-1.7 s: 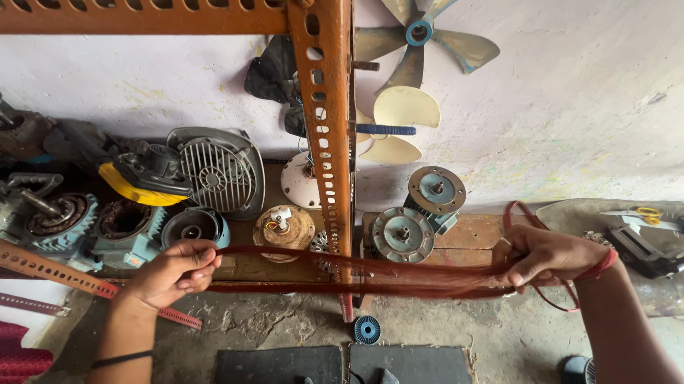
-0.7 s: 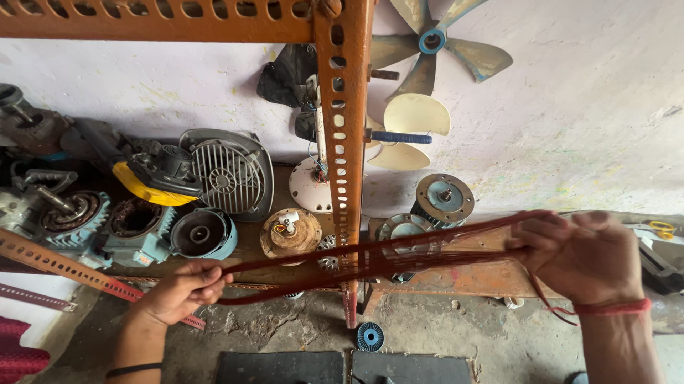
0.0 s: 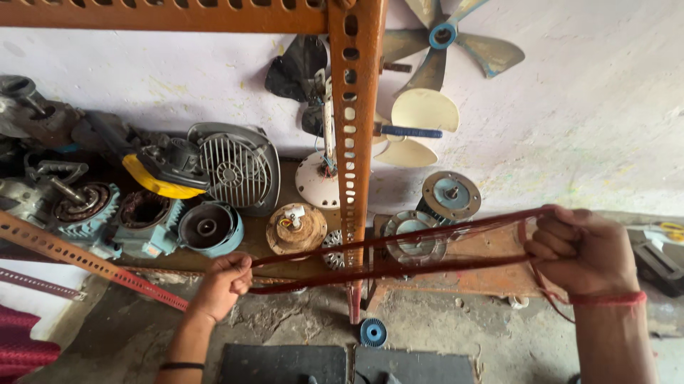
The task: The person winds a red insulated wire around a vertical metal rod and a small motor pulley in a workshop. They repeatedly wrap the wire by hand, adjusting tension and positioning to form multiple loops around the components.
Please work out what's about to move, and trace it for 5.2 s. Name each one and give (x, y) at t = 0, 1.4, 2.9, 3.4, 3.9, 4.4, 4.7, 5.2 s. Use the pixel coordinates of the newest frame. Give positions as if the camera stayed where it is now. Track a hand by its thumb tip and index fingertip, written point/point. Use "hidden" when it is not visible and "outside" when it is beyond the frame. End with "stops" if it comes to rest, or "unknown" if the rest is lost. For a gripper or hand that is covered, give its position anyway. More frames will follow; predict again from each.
red copper wire coil: (398, 253) (418, 253) (461, 310) (465, 338) (460, 321) (450, 322) (438, 305) (456, 308)
left hand: (247, 261)/(246, 270) (262, 268)/(268, 282) (452, 232)/(470, 226) (450, 243)/(450, 234) (432, 239)/(438, 229) (419, 229)/(420, 230) (413, 229)/(422, 237) (422, 240)/(427, 244)
right hand: (571, 207)/(575, 225) (579, 196)/(576, 208) (458, 241)/(456, 229) (460, 249)/(454, 237) (448, 243)/(445, 231) (434, 240)/(430, 225) (425, 232)/(416, 223) (436, 222)/(431, 235)

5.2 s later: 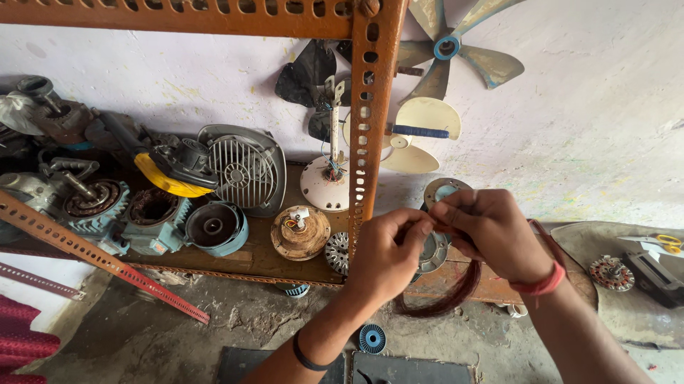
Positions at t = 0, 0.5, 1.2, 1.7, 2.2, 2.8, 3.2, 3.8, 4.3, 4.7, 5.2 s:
red copper wire coil: (460, 290) (463, 287) (466, 293) (467, 293) (445, 288) (469, 308) (451, 256) (399, 254) (373, 293) (416, 314) (460, 313)
left hand: (430, 226)/(434, 231) (434, 231)/(437, 235) (443, 233)/(448, 234) (438, 231)/(441, 234) (432, 227)/(441, 239) (448, 262)/(458, 250) (408, 216)/(414, 216) (253, 189)/(265, 201) (291, 236)/(293, 238) (405, 279)/(402, 297) (379, 258)/(379, 257)
right hand: (442, 212)/(437, 225) (456, 203)/(441, 187) (451, 217)/(452, 231) (464, 221)/(449, 201) (449, 243)/(442, 232) (479, 190)/(454, 201) (505, 331)/(484, 320) (574, 273)/(563, 281) (498, 272)/(479, 270) (419, 348)/(412, 297) (501, 326)/(492, 330)

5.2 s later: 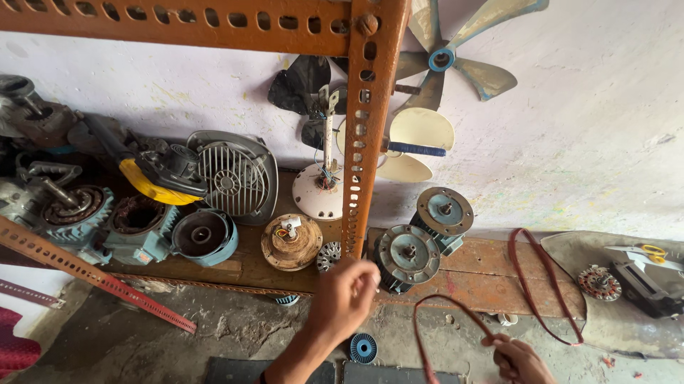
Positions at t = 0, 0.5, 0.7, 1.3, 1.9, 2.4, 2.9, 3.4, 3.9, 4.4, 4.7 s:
red copper wire coil: (454, 325) (498, 318) (518, 303) (518, 284) (492, 372) stops
thin copper wire strand: hidden hidden hidden hidden hidden hidden (403, 234) (399, 170) (404, 144) (400, 147) (397, 178)
left hand: (376, 275)/(375, 273) (380, 184)/(362, 165) (379, 182)/(363, 170) (377, 183)/(359, 167) (371, 187)/(365, 182) (365, 199)/(356, 194) (394, 235)/(398, 243) (351, 168)/(352, 161) (351, 150)/(349, 148) (354, 148)/(352, 146) (356, 149)/(354, 135)
right hand: (496, 340)/(487, 343) (530, 313)/(519, 312) (562, 276)/(550, 282) (570, 290)/(571, 284) (478, 257)/(464, 252) (424, 358)/(408, 354) (420, 233)/(418, 233) (448, 180)/(445, 174) (453, 139)/(451, 139) (446, 154)/(443, 156) (398, 227)/(394, 231)

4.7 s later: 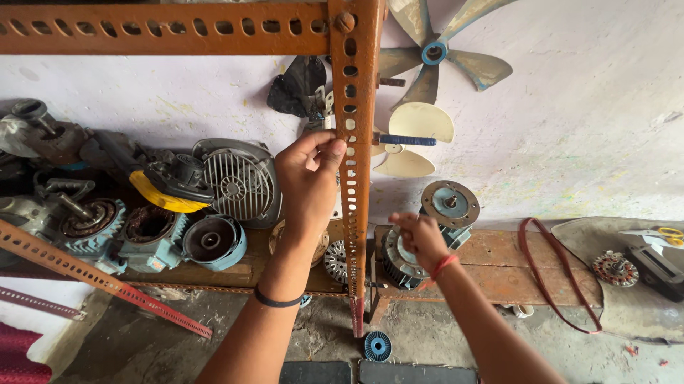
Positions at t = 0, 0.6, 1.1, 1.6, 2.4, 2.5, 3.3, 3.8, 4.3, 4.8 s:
thin copper wire strand: (391, 171) (392, 154) (385, 149) (393, 172) (385, 196) (385, 194) (396, 166) (395, 191) (397, 193) (394, 199)
left hand: (345, 142)/(343, 130) (345, 139)/(340, 121) (342, 142)/(342, 141) (342, 142)/(351, 154) (340, 143)/(349, 151) (340, 145)/(349, 153) (338, 148)/(348, 148) (339, 147)/(350, 141) (333, 196)/(321, 173) (444, 333)/(429, 311)
right hand: (398, 220)/(394, 225) (397, 189)/(394, 151) (398, 146)/(393, 149) (396, 207)/(397, 213) (373, 312)/(371, 315) (374, 303)/(371, 309) (406, 154)/(404, 154) (376, 296)/(378, 303) (406, 313)/(402, 324) (397, 267)/(389, 272)

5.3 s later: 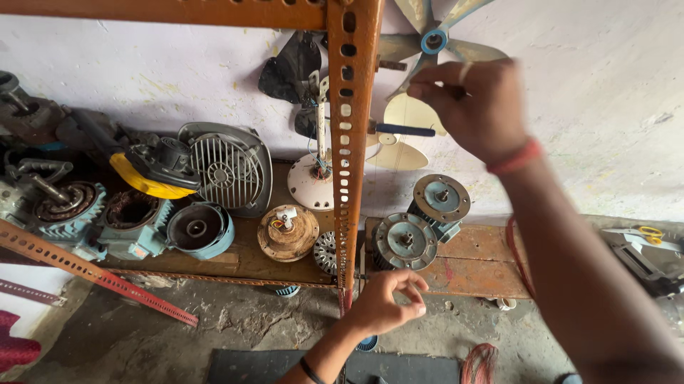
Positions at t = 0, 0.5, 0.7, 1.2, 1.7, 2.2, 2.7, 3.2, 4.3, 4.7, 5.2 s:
left hand: (422, 312)/(425, 292) (403, 337)/(408, 320) (398, 352)/(403, 339) (407, 299)/(410, 286) (401, 329)/(405, 314) (399, 339)/(402, 324) (391, 343)/(396, 326) (401, 315)/(405, 298) (324, 202)/(324, 202) (339, 152)/(350, 151) (338, 152)/(349, 151)
right hand: (421, 92)/(423, 87) (372, 262)/(372, 270) (362, 293)/(367, 300) (411, 139)/(433, 151) (374, 241)/(379, 250) (378, 272)/(381, 280) (357, 302)/(357, 300) (411, 151)/(440, 157) (396, 217)/(387, 228) (400, 112)/(397, 106) (365, 287)/(366, 294)

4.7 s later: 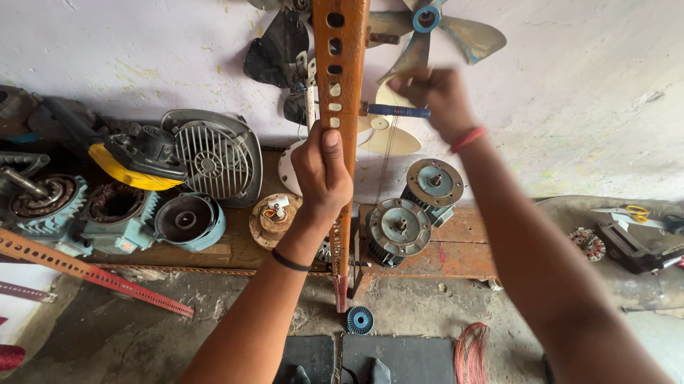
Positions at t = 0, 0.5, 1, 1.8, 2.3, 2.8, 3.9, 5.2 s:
left hand: (332, 130)/(344, 130) (332, 131)/(343, 131) (328, 134)/(342, 141) (329, 132)/(340, 138) (326, 137)/(338, 152) (327, 135)/(338, 141) (325, 138)/(338, 145) (326, 140)/(338, 149)
right hand: (396, 88)/(393, 82) (362, 273)/(362, 280) (407, 192)/(401, 192) (355, 283)/(353, 288) (428, 104)/(424, 115) (363, 270)/(359, 275) (364, 257)/(366, 269) (352, 286)/(353, 292)

